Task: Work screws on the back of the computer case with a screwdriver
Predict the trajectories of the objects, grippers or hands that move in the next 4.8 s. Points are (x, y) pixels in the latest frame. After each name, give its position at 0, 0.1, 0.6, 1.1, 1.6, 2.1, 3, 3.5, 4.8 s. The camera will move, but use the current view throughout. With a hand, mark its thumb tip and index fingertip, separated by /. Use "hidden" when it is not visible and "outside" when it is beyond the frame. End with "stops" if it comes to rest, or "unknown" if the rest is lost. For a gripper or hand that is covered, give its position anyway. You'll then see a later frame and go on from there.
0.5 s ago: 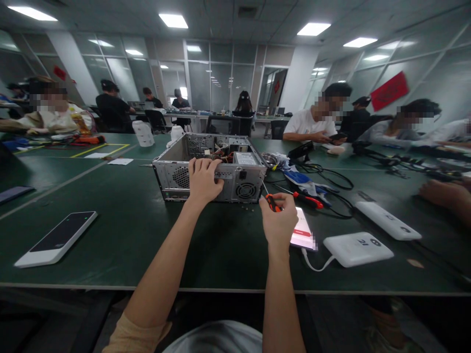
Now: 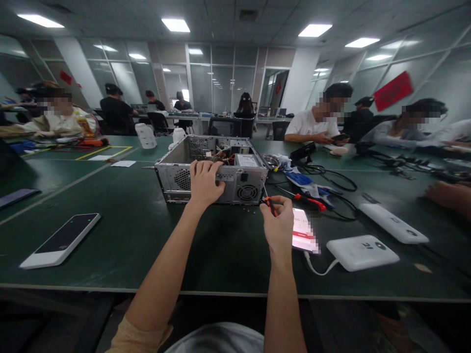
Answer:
right hand: (261, 202)/(270, 198) (260, 203)/(270, 198) (267, 200)/(279, 197) (273, 204)/(276, 200) (269, 202)/(270, 205) (266, 204)/(267, 196) unknown

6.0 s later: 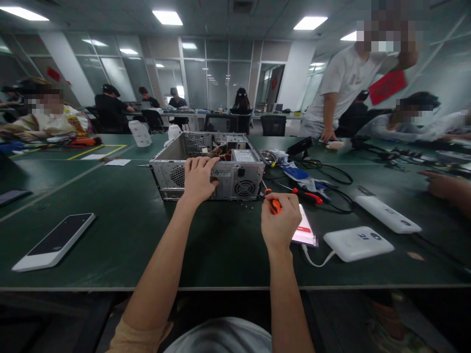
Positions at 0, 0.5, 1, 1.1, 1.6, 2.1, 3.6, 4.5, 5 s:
left hand: (216, 180)/(220, 160) (217, 178)/(220, 160) (217, 176)/(219, 160) (217, 176)/(219, 160) (217, 176)/(220, 159) (217, 176)/(219, 160) (225, 179)/(219, 159) stops
right hand: (269, 200)/(266, 198) (276, 194)/(275, 190) (270, 200)/(268, 196) (270, 198)/(269, 194) (272, 195)/(275, 191) (280, 194)/(279, 188) (272, 195)/(270, 190) (269, 194)/(271, 189) (272, 197)/(278, 186)

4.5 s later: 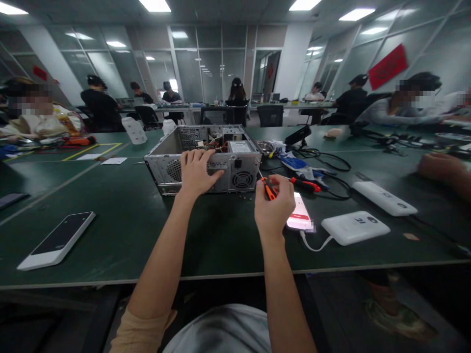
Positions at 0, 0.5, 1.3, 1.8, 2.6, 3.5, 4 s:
right hand: (266, 183)/(267, 178) (269, 186)/(275, 175) (272, 188)/(280, 176) (269, 191)/(265, 186) (270, 187)/(272, 183) (274, 183)/(274, 175) (267, 186)/(274, 185)

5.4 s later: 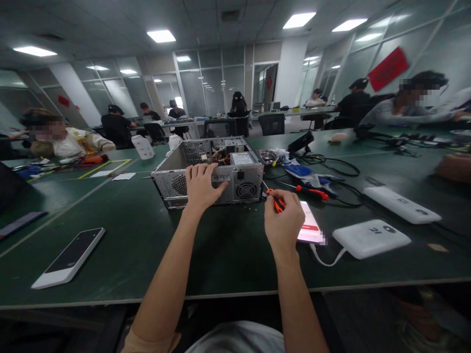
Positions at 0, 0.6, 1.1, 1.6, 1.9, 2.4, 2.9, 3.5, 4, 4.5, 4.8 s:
left hand: (226, 181)/(218, 165) (225, 181)/(218, 166) (225, 181)/(218, 165) (213, 183)/(218, 164) (217, 182)/(218, 164) unknown

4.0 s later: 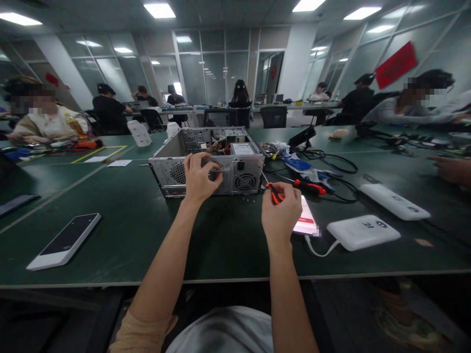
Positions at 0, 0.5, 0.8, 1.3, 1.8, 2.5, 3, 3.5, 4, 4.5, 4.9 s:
left hand: (219, 173)/(218, 170) (218, 169)/(214, 165) (227, 173)/(227, 173) (253, 178)/(255, 187) unknown
right hand: (271, 191)/(272, 186) (273, 189)/(269, 186) (271, 190)/(267, 186) (270, 194)/(266, 185) (274, 189)/(276, 181) (271, 194)/(270, 190) (266, 192)/(267, 189) (273, 187)/(267, 192) (265, 187)/(262, 197) (268, 191)/(263, 194) (266, 193)/(264, 193)

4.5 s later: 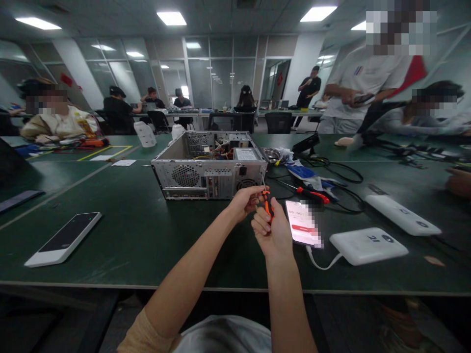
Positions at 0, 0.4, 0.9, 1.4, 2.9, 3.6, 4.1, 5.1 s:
orange and black screwdriver: (266, 199) (266, 200) (267, 201) (267, 200) (265, 216) (257, 218) stops
left hand: (266, 186)/(268, 189) (264, 188)/(267, 189) (265, 187)/(267, 189) (264, 187)/(266, 189) (252, 202)/(252, 205) (244, 189)/(244, 193) (242, 188)/(242, 192) (249, 193)/(248, 199)
right hand: (270, 197)/(264, 201) (267, 200)/(266, 200) (269, 199)/(265, 203) (267, 200)/(266, 200) (261, 221)/(261, 221) (259, 220)/(255, 222) (259, 220)/(255, 220) (258, 222)/(259, 219)

